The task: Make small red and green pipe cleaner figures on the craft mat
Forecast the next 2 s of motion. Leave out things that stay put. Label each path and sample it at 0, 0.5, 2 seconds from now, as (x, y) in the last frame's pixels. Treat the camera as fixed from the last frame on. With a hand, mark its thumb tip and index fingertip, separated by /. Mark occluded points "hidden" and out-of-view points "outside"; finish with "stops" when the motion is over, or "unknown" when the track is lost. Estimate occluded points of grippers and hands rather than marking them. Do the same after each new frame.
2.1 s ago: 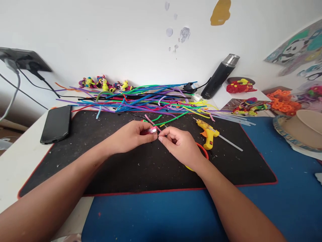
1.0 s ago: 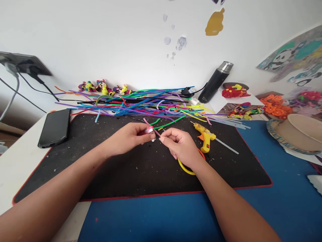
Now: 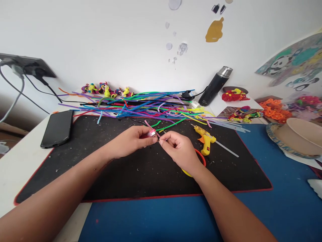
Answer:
left hand: (160, 140)/(150, 144) (159, 140)/(152, 144) (155, 136)/(145, 140)
right hand: (162, 142)/(161, 144) (161, 143)/(160, 145) (161, 149)/(159, 152)

